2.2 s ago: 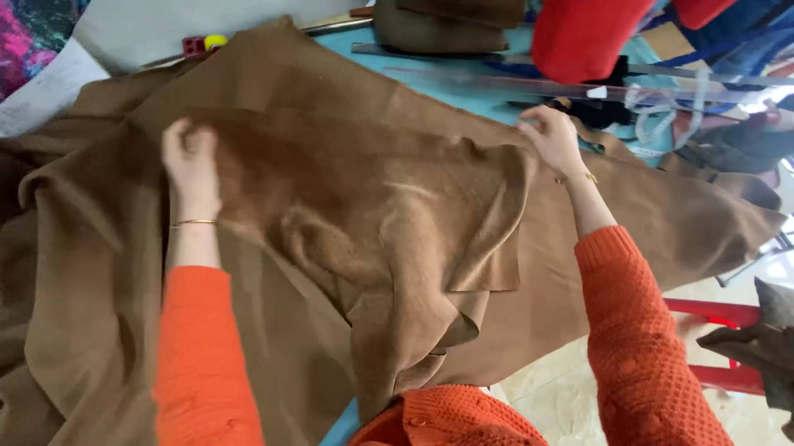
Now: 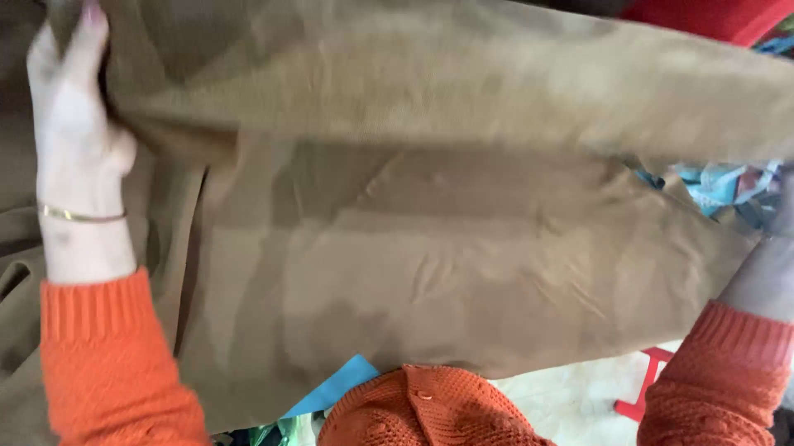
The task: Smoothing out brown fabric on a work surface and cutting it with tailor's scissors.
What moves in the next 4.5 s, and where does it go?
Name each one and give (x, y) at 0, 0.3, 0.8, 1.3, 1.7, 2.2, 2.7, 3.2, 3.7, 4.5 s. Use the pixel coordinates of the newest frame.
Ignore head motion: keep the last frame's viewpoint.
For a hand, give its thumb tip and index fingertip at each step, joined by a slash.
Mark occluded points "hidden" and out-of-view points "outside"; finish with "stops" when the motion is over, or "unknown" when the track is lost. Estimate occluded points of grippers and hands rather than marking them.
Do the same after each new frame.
brown velvet fabric panel: (434, 81) (419, 177) (413, 191) (431, 209) (429, 208) (432, 211) (427, 216) (425, 216) (443, 216) (441, 232)
left hand: (101, 10)/outside (234, 181)/(231, 174) (245, 250)/(236, 246) (269, 261)/(227, 259) (264, 273)/(224, 270) (273, 289)/(233, 282) (269, 289)/(228, 287) (272, 228)/(255, 224) (291, 218)/(279, 232) (279, 305)/(248, 312)
right hand: outside (678, 237)/(680, 261) (620, 269)/(621, 266) (633, 288)/(628, 287) (612, 256)/(627, 268) (632, 250)/(638, 258) (625, 252)/(632, 251) (616, 238)/(630, 241) (644, 245)/(648, 253) (644, 296)/(661, 293)

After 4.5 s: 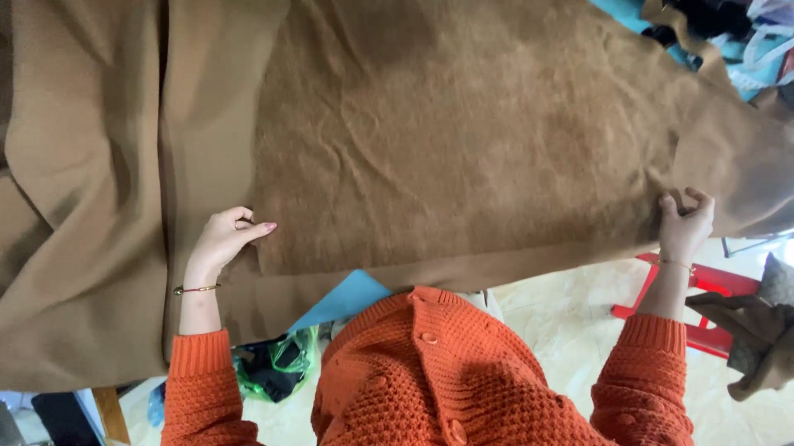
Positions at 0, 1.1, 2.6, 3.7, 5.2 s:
brown velvet fabric panel: (447, 136) (450, 130) (442, 93) (429, 101) (404, 109)
left hand: (276, 225)/(244, 234) (292, 251)/(289, 247) (275, 178)/(281, 168) (264, 187)/(269, 181) (281, 187)/(278, 190)
right hand: (668, 196)/(688, 191) (558, 272)/(600, 273) (658, 195)/(679, 175) (700, 143)/(696, 130) (645, 165)/(639, 167)

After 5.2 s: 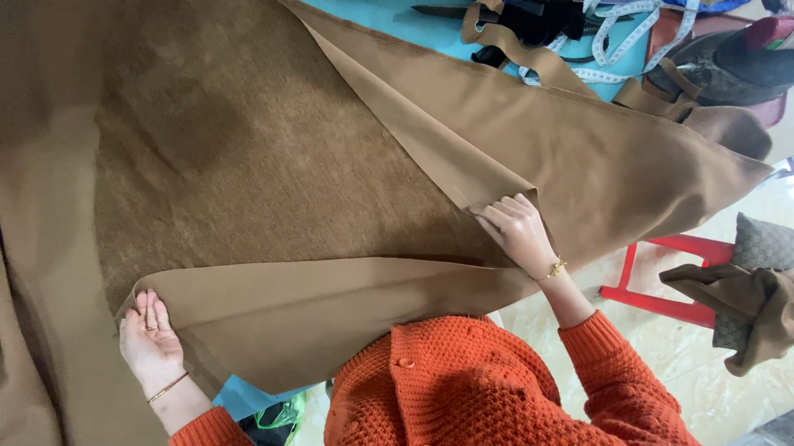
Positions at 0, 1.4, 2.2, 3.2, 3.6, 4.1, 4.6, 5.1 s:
brown velvet fabric panel: (273, 180) (275, 199) stops
white tailor's chalk: hidden outside outside outside (434, 161) (421, 175) (425, 181) (423, 207)
left hand: (133, 311)/(132, 313) (335, 174)/(359, 146) (334, 189)/(345, 183) (407, 207)/(404, 189) (409, 181)/(409, 156) (405, 187)/(415, 162) stops
right hand: (478, 214)/(476, 214) (491, 256)/(496, 257) outside outside (444, 152)/(453, 144) (429, 175)/(430, 168) (433, 178)/(432, 171) (433, 204)/(431, 201)

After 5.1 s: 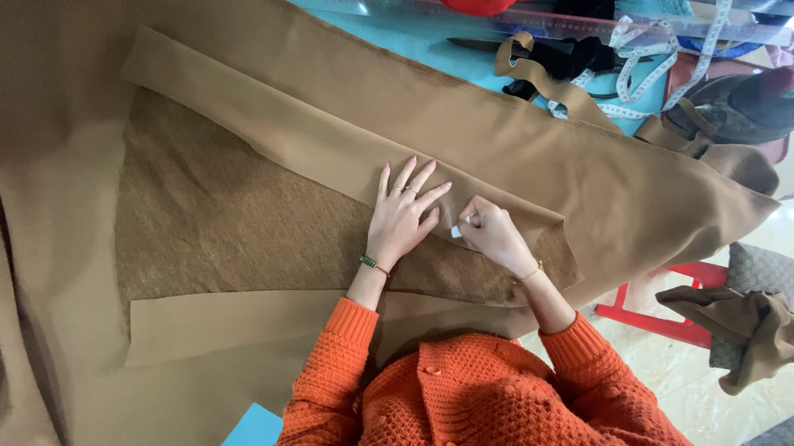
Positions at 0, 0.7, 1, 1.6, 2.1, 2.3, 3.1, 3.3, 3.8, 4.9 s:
brown velvet fabric panel: (298, 219) (298, 219) (298, 219) (304, 219) (318, 206) (322, 199) (312, 203) (307, 201) (322, 211) (321, 219)
white tailor's chalk: (458, 230) (471, 218) (472, 227) (580, 139) (622, 29) (621, 15) stops
left hand: (437, 208)/(451, 185) (436, 207)/(451, 183) (439, 206)/(452, 184) (408, 221)/(425, 207) (444, 108)/(429, 68) (464, 144)/(458, 94) (504, 154)/(495, 134) (503, 215)/(506, 199) (442, 314)/(422, 298) (232, 378)/(187, 384)
right hand: (464, 227)/(461, 223) (477, 216)/(477, 208) (476, 226)/(474, 217) (590, 136)/(588, 127) (635, 27)/(633, 22) (636, 22)/(655, 1) (522, 210)/(549, 157) (559, 176)/(579, 147) (545, 167)/(559, 140) (389, 304)/(383, 269)

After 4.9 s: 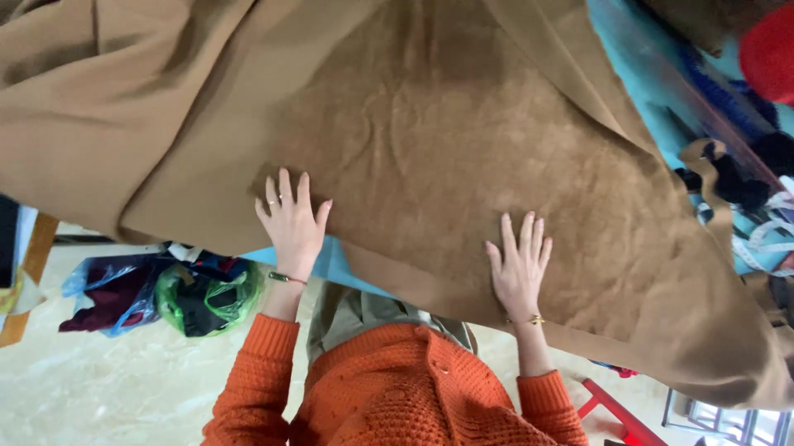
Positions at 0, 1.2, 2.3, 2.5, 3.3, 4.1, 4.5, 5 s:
brown velvet fabric panel: (465, 155) (468, 153) (446, 136) (446, 134) (472, 127) (467, 156) stops
left hand: (328, 204)/(304, 178) (282, 157)/(261, 152) (296, 139)/(280, 141) (296, 138)/(281, 140) (295, 135)/(284, 138) (297, 143)/(282, 144) (310, 116)/(281, 122) (302, 135)/(277, 143)
right hand: (487, 245)/(506, 217) (616, 281)/(653, 275) (565, 23)/(579, 4) (576, 25)/(590, 8) (624, 178)/(652, 163) (633, 281)/(662, 279) (636, 277)/(661, 278) (635, 291)/(654, 293)

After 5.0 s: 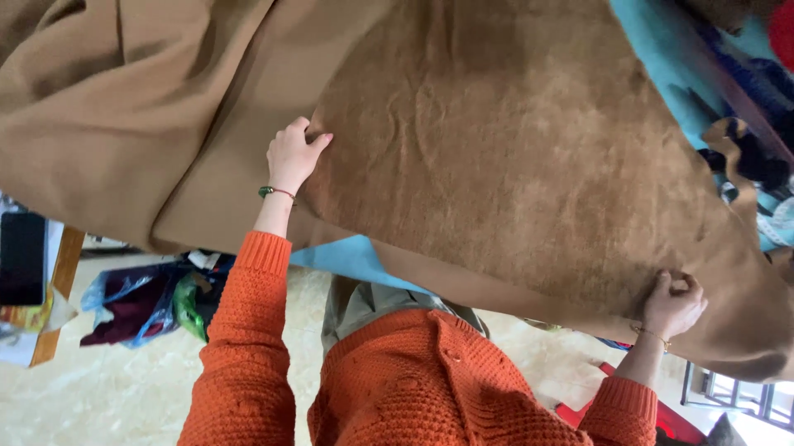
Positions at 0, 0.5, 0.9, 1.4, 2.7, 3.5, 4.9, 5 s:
brown velvet fabric panel: (496, 149) (504, 145) (519, 150) (521, 146) (509, 139) (502, 138) (496, 133) (501, 130)
left hand: (328, 135)/(304, 145) (357, 82)/(336, 76) (397, 29)/(376, 23) outside (510, 88)/(509, 49) (358, 115)/(327, 88) (441, 193)/(433, 156) (466, 217)/(469, 179)
right hand: (667, 272)/(686, 274) (668, 269)/(687, 270) (674, 264)/(689, 270) (678, 252)/(678, 272) (697, 245)/(710, 248) (665, 268)/(691, 268) (625, 259)/(648, 252) (622, 261)/(648, 252)

